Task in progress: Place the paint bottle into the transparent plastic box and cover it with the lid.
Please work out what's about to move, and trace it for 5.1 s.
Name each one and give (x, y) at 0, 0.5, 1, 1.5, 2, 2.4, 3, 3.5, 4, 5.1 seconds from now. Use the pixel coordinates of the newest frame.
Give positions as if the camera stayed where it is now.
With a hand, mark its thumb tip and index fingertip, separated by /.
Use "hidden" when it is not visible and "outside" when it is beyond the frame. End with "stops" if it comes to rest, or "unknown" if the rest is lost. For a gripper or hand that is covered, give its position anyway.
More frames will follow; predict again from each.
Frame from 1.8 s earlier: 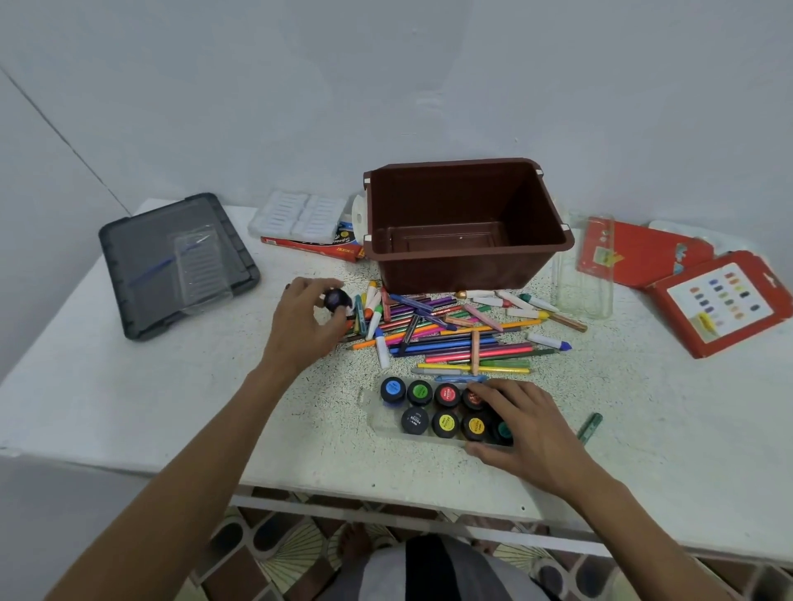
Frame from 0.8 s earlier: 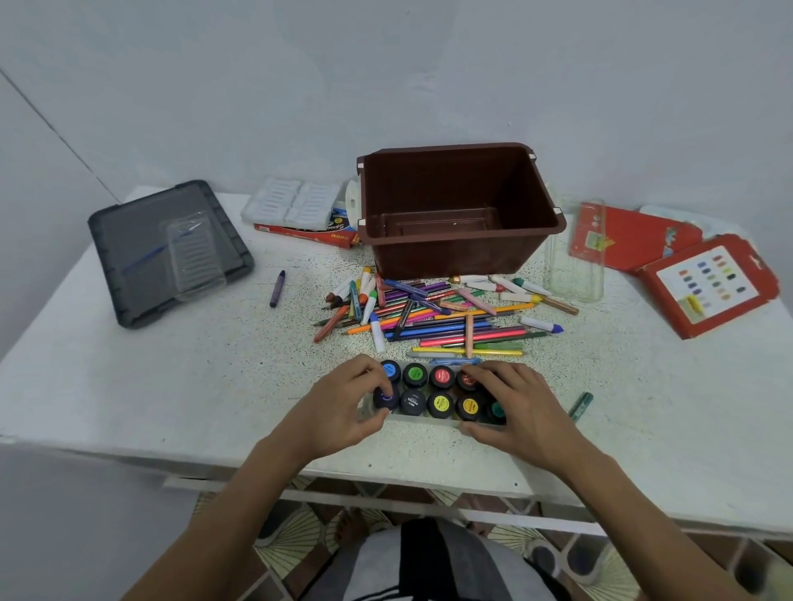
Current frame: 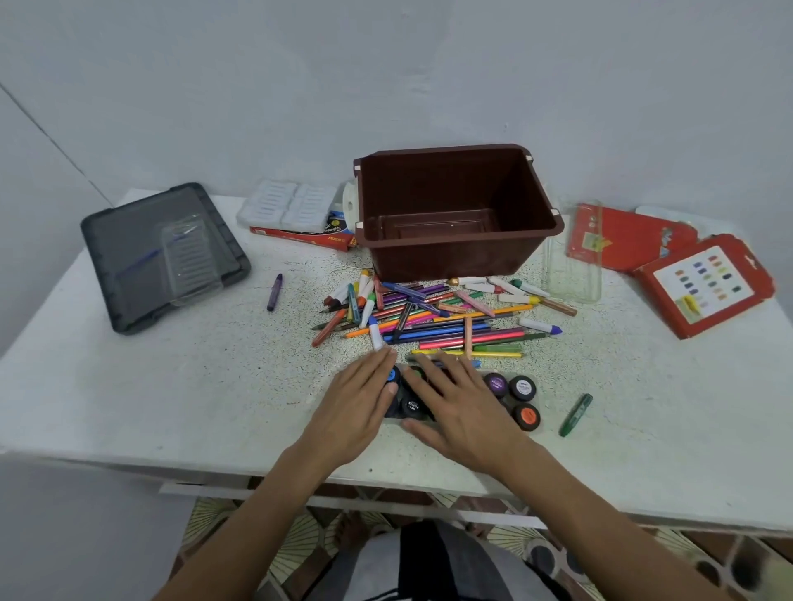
left hand: (394, 385)/(395, 348) (396, 391)/(393, 352) (389, 378)/(390, 359) (391, 377)/(397, 355) (397, 383)/(398, 368) (404, 382)/(406, 364) (404, 382)/(405, 366) (409, 387)/(409, 371) (415, 415)/(422, 380) (415, 412)/(422, 373)
right hand: (405, 418)/(410, 370) (409, 418)/(423, 368) (420, 395)/(414, 376) (416, 385)/(415, 380) (415, 383)/(411, 378) (417, 385)/(413, 379) (418, 386)/(417, 376) (428, 382)/(424, 374) (442, 387)/(436, 379) (447, 421)/(444, 394)

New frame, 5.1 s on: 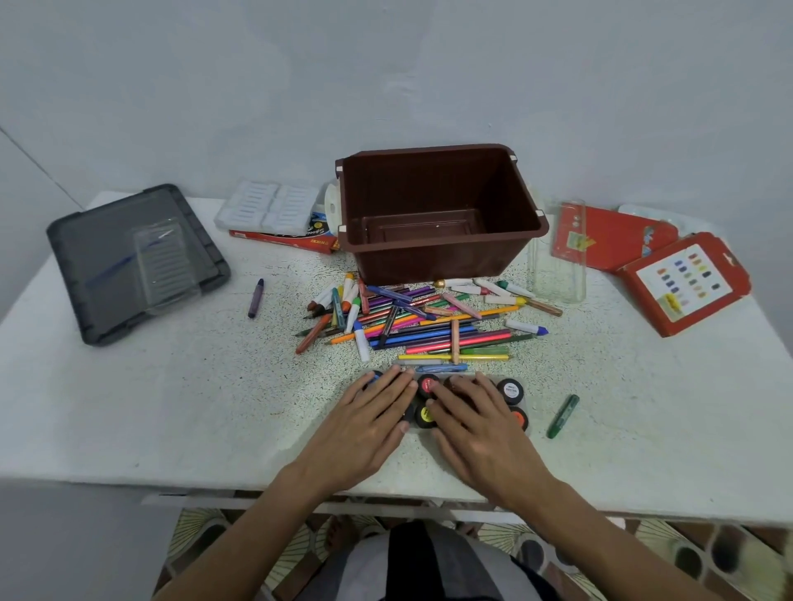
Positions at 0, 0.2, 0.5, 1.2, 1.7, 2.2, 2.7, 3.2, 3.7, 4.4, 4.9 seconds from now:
left hand: (403, 420)/(409, 379) (404, 419)/(411, 379) (416, 425)/(426, 381) (418, 428)/(430, 386) (418, 427)/(430, 386) (443, 439)/(452, 385) (451, 406)/(458, 386) (459, 387)/(468, 381) (457, 392)/(466, 382) (470, 445)/(473, 381) (471, 449)/(486, 393)
right hand: (435, 429)/(432, 400) (441, 443)/(431, 405) (465, 413)/(458, 387) (462, 397)/(459, 389) (454, 422)/(455, 414) (484, 416)/(485, 380) (491, 399)/(485, 380) (485, 392)/(482, 388) (487, 396)/(489, 392) (514, 399)/(512, 380) (513, 420)/(518, 403)

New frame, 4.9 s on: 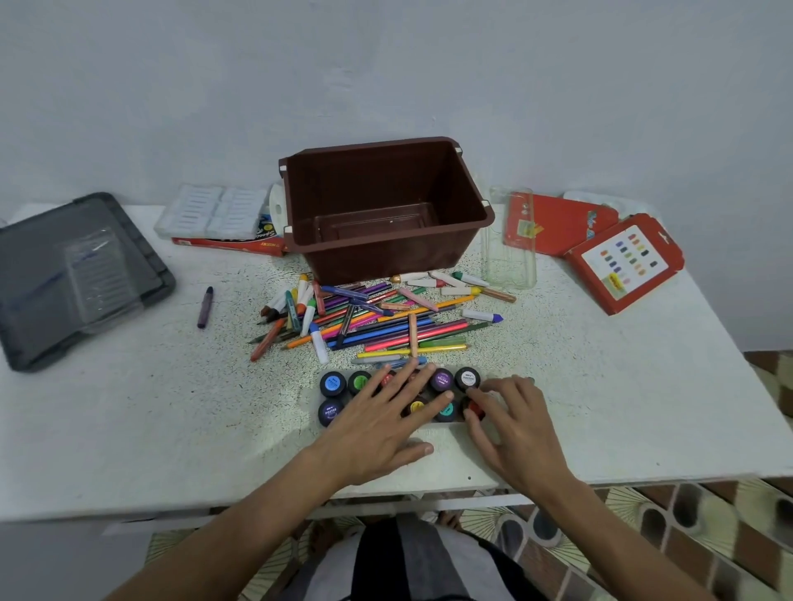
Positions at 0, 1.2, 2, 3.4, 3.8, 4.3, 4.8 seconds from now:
clear plastic paint box lid: (508, 238) (508, 238) (508, 238) (508, 238) (512, 235) (509, 254) (450, 306)
left hand: (432, 440)/(444, 384) (411, 431)/(404, 373) (395, 430)/(382, 371) (501, 257)/(485, 247) (521, 269)/(493, 234) (512, 316)/(494, 278) (383, 344)/(376, 309)
right hand: (471, 407)/(475, 390) (436, 425)/(454, 369) (407, 431)/(417, 377) (541, 258)/(537, 265) (544, 261)/(542, 238) (533, 278)/(533, 266) (526, 286)/(525, 268)

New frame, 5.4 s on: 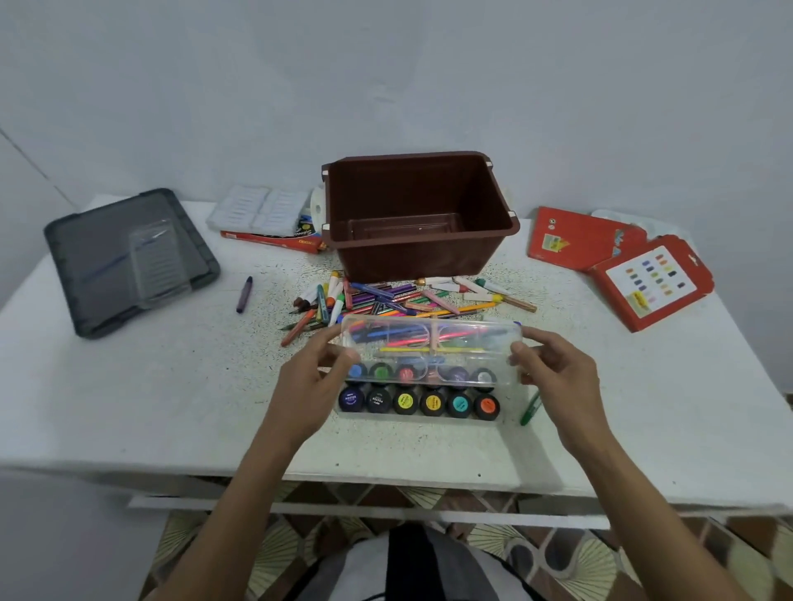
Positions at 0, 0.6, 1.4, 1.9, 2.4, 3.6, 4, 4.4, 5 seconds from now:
clear plastic paint box lid: (429, 351) (419, 384) stops
left hand: (349, 348)/(347, 326) (348, 371)/(338, 354) (359, 391)/(374, 357) (444, 409)/(451, 365) (445, 410)/(450, 364) (360, 379)/(331, 364) (357, 380)/(335, 371) (357, 381)/(340, 373) (383, 416)/(395, 347)
right hand: (517, 345)/(517, 328) (500, 368)/(498, 363) (493, 376)/(496, 367) (495, 382)/(507, 367) (493, 398)/(498, 387) (420, 417)/(420, 380) (418, 417)/(418, 382) (417, 417)/(417, 383) (439, 422)/(432, 356)

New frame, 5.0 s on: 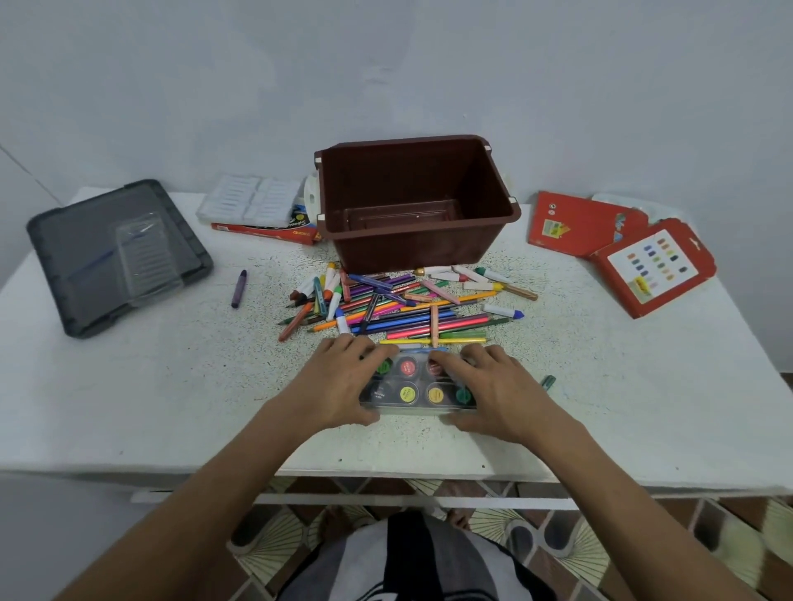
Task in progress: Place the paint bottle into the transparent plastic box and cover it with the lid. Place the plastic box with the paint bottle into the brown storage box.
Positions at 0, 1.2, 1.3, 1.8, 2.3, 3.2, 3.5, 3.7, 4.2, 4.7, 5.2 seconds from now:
clear plastic box of paint bottles: (421, 384) (420, 172) (419, 172) (411, 224) (413, 232) (411, 221) stops
clear plastic paint box lid: (421, 379) (420, 164) (419, 165) (411, 220) (413, 229) (411, 220) stops
left hand: (385, 410)/(396, 339) (388, 207)/(391, 131) (389, 207)/(390, 138) (382, 242)/(387, 199) (390, 237)/(389, 213) (385, 202)/(378, 201) (383, 198)/(378, 201) (383, 202)/(380, 202) (379, 160)/(385, 166) (260, 174)/(269, 177) (117, 269)/(109, 256)
right hand: (442, 414)/(433, 348) (448, 202)/(441, 130) (445, 199)/(440, 133) (438, 239)/(424, 203) (441, 238)/(424, 214) (449, 200)/(441, 201) (447, 201)/(442, 202) (447, 197)/(442, 199) (445, 168)/(432, 165) (342, 171)/(327, 169) (181, 242)/(170, 237)

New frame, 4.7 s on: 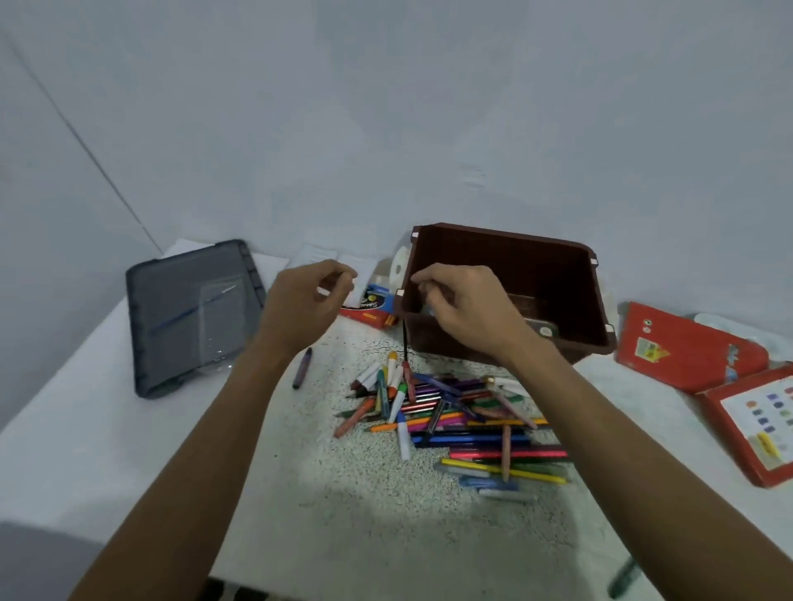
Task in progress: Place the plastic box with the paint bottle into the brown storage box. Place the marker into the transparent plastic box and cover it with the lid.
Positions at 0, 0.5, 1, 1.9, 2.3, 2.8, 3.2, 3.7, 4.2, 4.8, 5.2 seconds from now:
clear ribbed plastic marker tray: (224, 322) (224, 322) (216, 319) (390, 460) (444, 522) (477, 531) (481, 536) (487, 511) (474, 531) (472, 540) (479, 512)
left hand: (345, 274)/(353, 275) (189, 339)/(185, 322) (205, 344)/(198, 327) (356, 442)/(384, 434) (416, 480)/(441, 481) (452, 584)/(462, 481) (461, 583)/(485, 484) outside/(486, 451) (486, 592)/(450, 459) (434, 579)/(427, 499) (438, 543)/(429, 488)
right hand: (429, 283)/(413, 276) (254, 325)/(244, 315) (237, 349)/(235, 325) (456, 449)/(458, 431) (533, 522)/(534, 513) (556, 562)/(554, 541) (556, 560)/(556, 549) (498, 591)/(503, 533) outside/(504, 530) outside/(529, 557) (519, 579)/(529, 530)

